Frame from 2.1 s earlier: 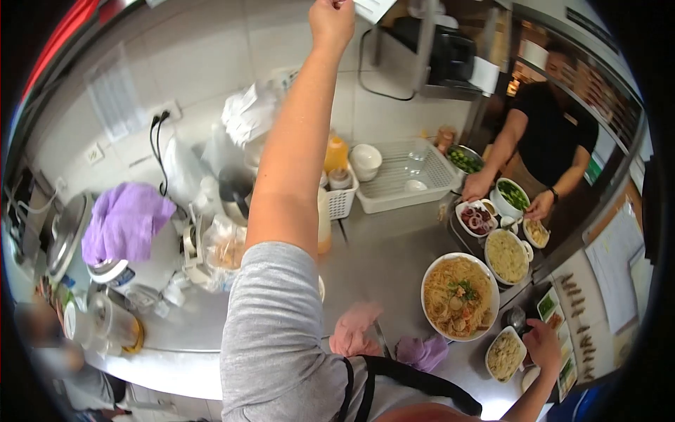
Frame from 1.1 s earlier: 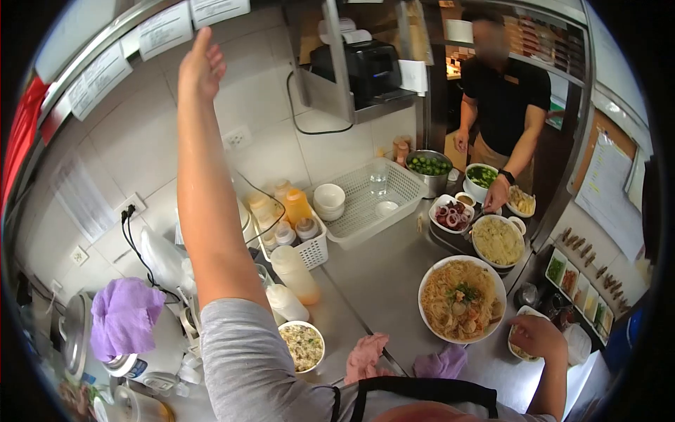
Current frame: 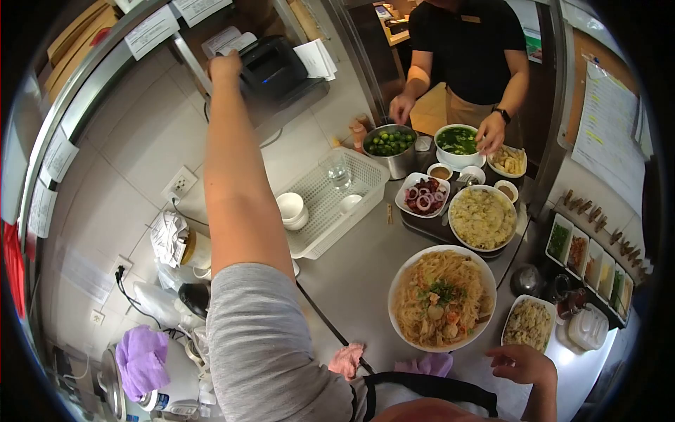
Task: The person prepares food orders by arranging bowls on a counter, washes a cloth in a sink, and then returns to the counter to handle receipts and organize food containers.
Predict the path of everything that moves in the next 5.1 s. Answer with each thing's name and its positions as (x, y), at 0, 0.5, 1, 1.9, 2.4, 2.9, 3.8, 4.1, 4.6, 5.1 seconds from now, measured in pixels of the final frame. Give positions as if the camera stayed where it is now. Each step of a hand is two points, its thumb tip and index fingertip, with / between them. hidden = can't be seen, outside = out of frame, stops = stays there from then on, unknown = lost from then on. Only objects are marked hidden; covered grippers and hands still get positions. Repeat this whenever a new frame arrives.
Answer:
white order receipt: hidden (227, 19) (110, 143) (156, 349) (286, 412) outside (322, 387) (316, 390) (306, 388) (264, 383)
white order receipt: hidden hidden hidden hidden hidden hidden (304, 367) (294, 370) (269, 380) (242, 389)
wooden clothespin: (389, 214) (389, 214) (389, 214) (389, 214) (389, 214) (385, 216) (378, 220) (395, 242) (423, 246) (402, 294)
left hand: (235, 49)/(223, 56) (203, 36)/(202, 40) (87, 166)/(94, 147) (158, 361)/(145, 347) outside/(248, 418) outside (305, 394)/(302, 394) (300, 400)/(298, 399) (292, 399)/(291, 396) (266, 403)/(267, 387)
right hand: (495, 374)/(492, 356) (503, 381)/(500, 361) (625, 294)/(627, 284) (640, 262)/(643, 253) (581, 321)/(574, 311) (408, 343)/(409, 338) (385, 218)/(388, 218) (405, 232)/(401, 231) (431, 234)/(424, 235) (268, 371)/(271, 368)

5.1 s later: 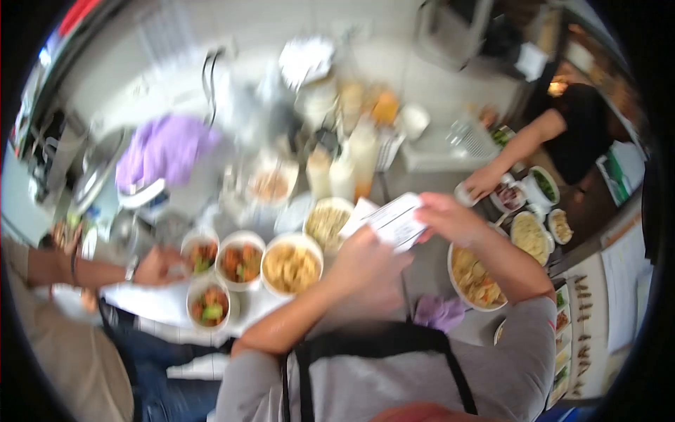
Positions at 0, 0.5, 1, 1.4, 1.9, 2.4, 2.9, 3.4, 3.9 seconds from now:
white order receipt: (399, 222) (353, 162) outside outside outside outside hidden hidden hidden
white order receipt: (360, 217) (268, 146) (242, 180) (235, 194) (242, 197) (241, 210) (209, 257) outside hidden
white order receipt: hidden hidden (212, 171) (207, 180) (218, 181) (214, 196) hidden hidden hidden
wooden clothespin: (504, 228) (519, 248) hidden hidden hidden hidden hidden hidden hidden
left hand: (386, 244)/(392, 229) (257, 157)/(269, 143) (230, 186)/(234, 172) (225, 199)/(228, 185) (233, 200)/(235, 188) (235, 217)/(236, 202) (245, 295)/(246, 286) outside/(239, 421) outside
right hand: (415, 211)/(405, 213) (375, 138)/(362, 127) outside outside outside outside (204, 248)/(223, 244) outside outside

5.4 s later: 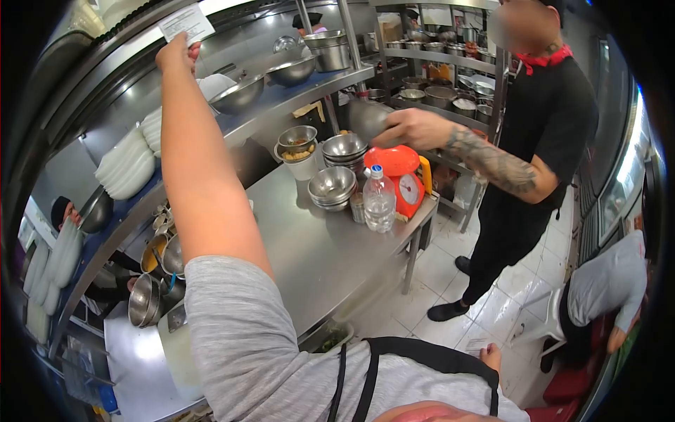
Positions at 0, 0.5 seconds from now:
white order receipt: (478, 346) (480, 319)
right hand: (483, 352)/(485, 354) (487, 327)/(490, 328)

